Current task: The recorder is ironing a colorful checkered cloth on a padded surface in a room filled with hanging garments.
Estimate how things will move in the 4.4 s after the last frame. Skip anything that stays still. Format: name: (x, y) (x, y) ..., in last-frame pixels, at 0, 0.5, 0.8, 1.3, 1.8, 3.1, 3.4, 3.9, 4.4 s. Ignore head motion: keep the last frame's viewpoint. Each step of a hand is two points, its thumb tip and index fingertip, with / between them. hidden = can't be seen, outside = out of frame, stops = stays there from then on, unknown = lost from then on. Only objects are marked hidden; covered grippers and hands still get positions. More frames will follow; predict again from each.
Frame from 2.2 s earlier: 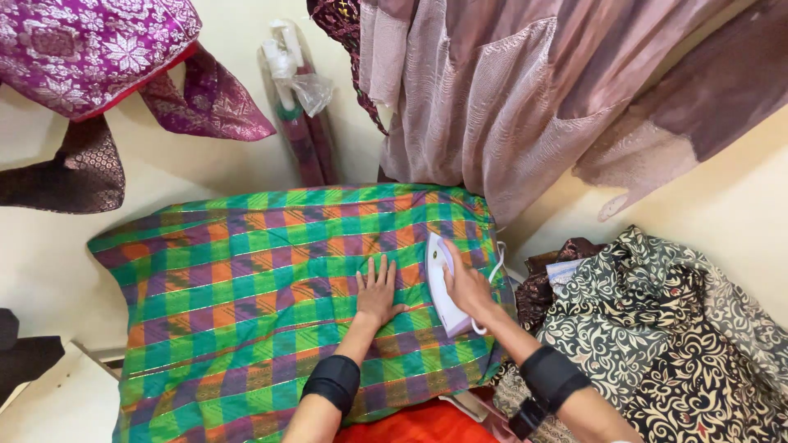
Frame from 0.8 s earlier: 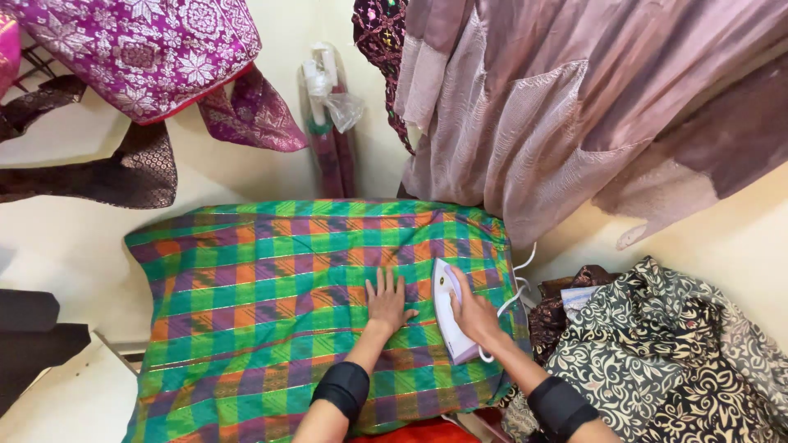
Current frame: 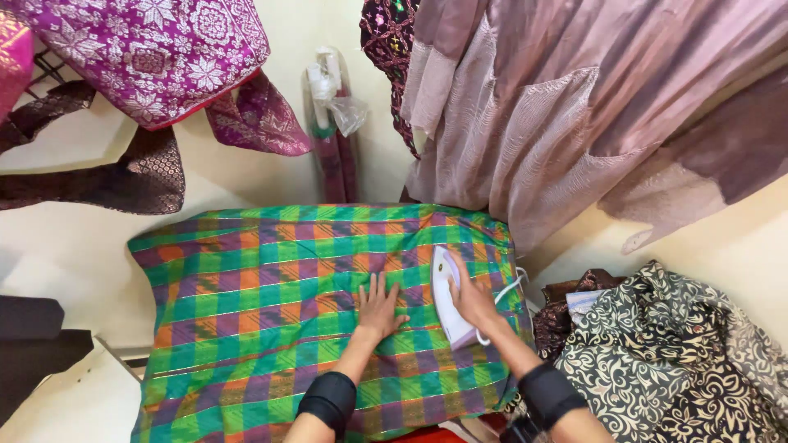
white and lilac iron: (451, 298) (446, 292) (438, 252) (443, 318) (429, 274) (418, 276) (430, 323) (425, 303) (419, 290)
left hand: (407, 320)/(395, 281) (400, 325)/(390, 281) (398, 326)/(390, 282) (398, 325)/(391, 281) (399, 323)/(390, 281) (391, 342)/(387, 294) stops
right hand: (449, 283)/(452, 253) (444, 276)/(448, 247) (435, 232)/(441, 205) (443, 301)/(447, 270) (425, 257)/(428, 228) (415, 256)/(419, 228) (429, 306)/(430, 275) (423, 287)/(423, 257) (416, 272)/(420, 243)

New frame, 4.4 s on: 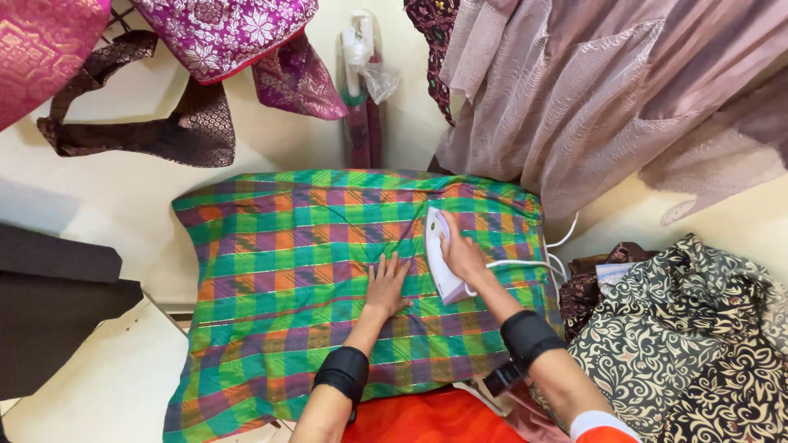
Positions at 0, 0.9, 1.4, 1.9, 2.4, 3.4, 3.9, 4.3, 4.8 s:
white and lilac iron: (443, 256) (440, 238) (444, 295) (427, 233) (425, 268) (414, 247) (405, 224) (404, 230) (395, 253)
left hand: (411, 306)/(408, 261) (401, 301)/(401, 251) (402, 299)/(396, 247) (402, 302)/(392, 249) (383, 272)/(364, 236) (375, 286)/(364, 236) stops
right hand: (441, 238)/(445, 209) (436, 218)/(440, 190) (446, 279)/(448, 247) (424, 215)/(427, 187) (420, 245)/(423, 218) (410, 229)/(415, 204) (398, 202)/(403, 177) (398, 208)/(403, 183) (390, 233)/(391, 208)

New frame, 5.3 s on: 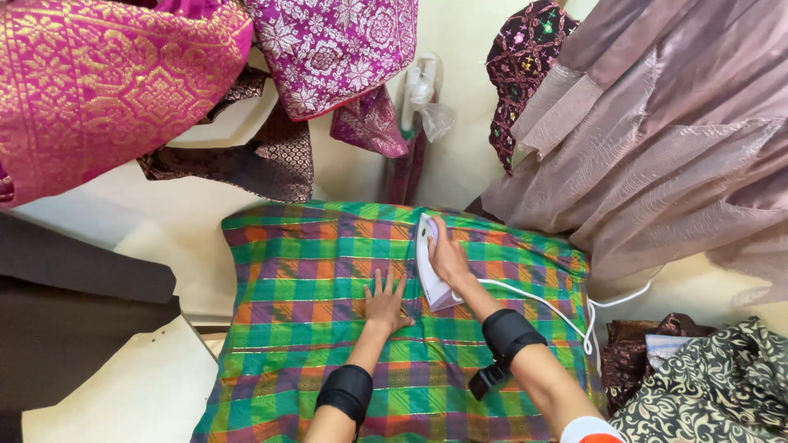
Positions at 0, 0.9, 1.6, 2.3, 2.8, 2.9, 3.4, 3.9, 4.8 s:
white and lilac iron: (432, 263) (424, 266) (423, 307) (410, 279) (408, 301) (403, 284) (392, 280) (378, 290) (372, 317)
left hand: (413, 326)/(404, 273) (390, 329)/(380, 280) (389, 327)/(380, 279) (386, 328)/(379, 278) (388, 328)/(374, 276) (390, 327)/(373, 276) (361, 323)/(341, 278) (353, 334)/(336, 284) (332, 329)/(321, 287)
right hand: (430, 238)/(437, 214) (416, 241)/(421, 218) (416, 286)/(418, 260) (401, 256)/(407, 230) (396, 278)/(399, 251) (390, 262)/(394, 237) (383, 257)/(389, 232) (368, 270)/(371, 245) (361, 294)/(363, 269)

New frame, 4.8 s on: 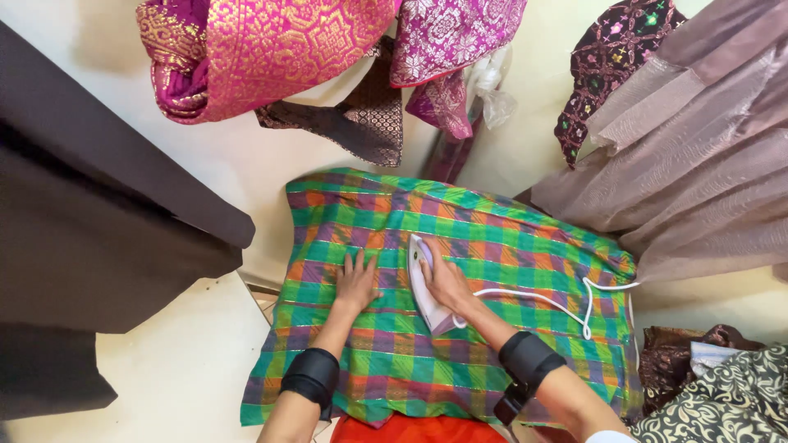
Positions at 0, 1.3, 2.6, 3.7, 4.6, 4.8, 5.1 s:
white and lilac iron: (428, 285) (396, 235) (371, 256) (345, 253) (340, 260) (339, 256) (340, 269)
left hand: (380, 296)/(373, 254) (352, 311)/(330, 265) (347, 303)/(317, 264) (352, 328)/(304, 297) (310, 326)/(296, 305) stops
right hand: (421, 262)/(425, 239) (388, 210)/(393, 187) (359, 235)/(359, 210) (332, 230)/(333, 206) (329, 229)/(339, 208) (333, 255)/(352, 212) (337, 267)/(348, 227)

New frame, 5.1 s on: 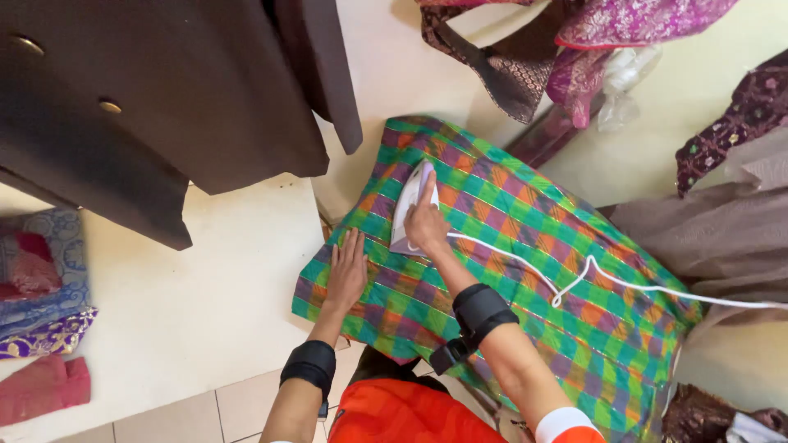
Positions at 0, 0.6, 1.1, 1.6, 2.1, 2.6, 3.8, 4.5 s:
white and lilac iron: (415, 210) (415, 208) (399, 242) (398, 290) (423, 270) (434, 267) (467, 336) (493, 343)
left hand: (366, 255)/(359, 233) (365, 266)/(363, 239) (359, 267)/(355, 238) (357, 266)/(354, 238) (359, 268)/(354, 240) (355, 268)/(353, 240) (424, 306)/(410, 269) (425, 310)/(412, 269)
right hand: (412, 208)/(439, 172) (418, 207)/(444, 171) (405, 245)/(432, 210) (408, 299)/(429, 259) (431, 276)/(453, 237) (443, 273)/(467, 237) (479, 349)/(494, 308) (506, 359)/(525, 319)

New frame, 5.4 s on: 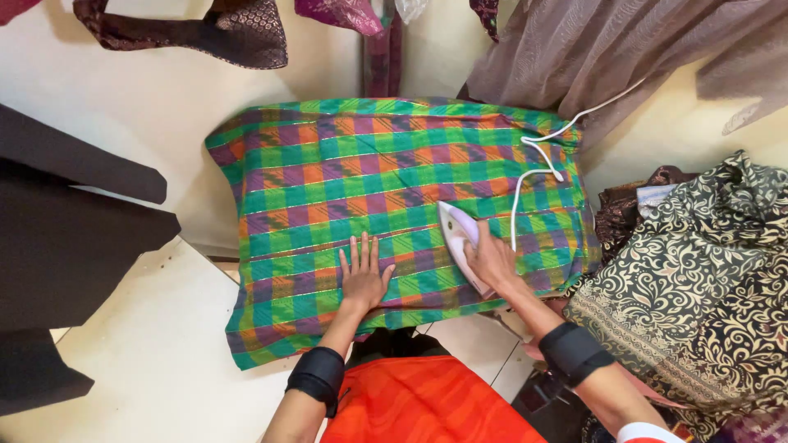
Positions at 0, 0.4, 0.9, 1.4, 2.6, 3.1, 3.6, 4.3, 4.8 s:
white and lilac iron: (465, 247) (467, 253) (435, 251) (518, 245) (525, 279) (489, 294) (532, 257) (538, 228) (522, 225)
left hand: (393, 267)/(373, 237) (394, 271)/(362, 238) (393, 276)/(362, 238) (398, 273)/(375, 238) (403, 258)/(388, 229) (404, 259)/(391, 230) (403, 262)/(389, 233) (406, 255)/(392, 233) (398, 247)/(384, 216)
right hand: (470, 245)/(479, 221) (461, 247)/(480, 239) (424, 255)/(449, 244) (502, 255)/(517, 241) (511, 296)/(532, 279) (470, 318)/(491, 297) (516, 266)/(535, 253) (520, 238)/(539, 224) (506, 237)/(523, 220)

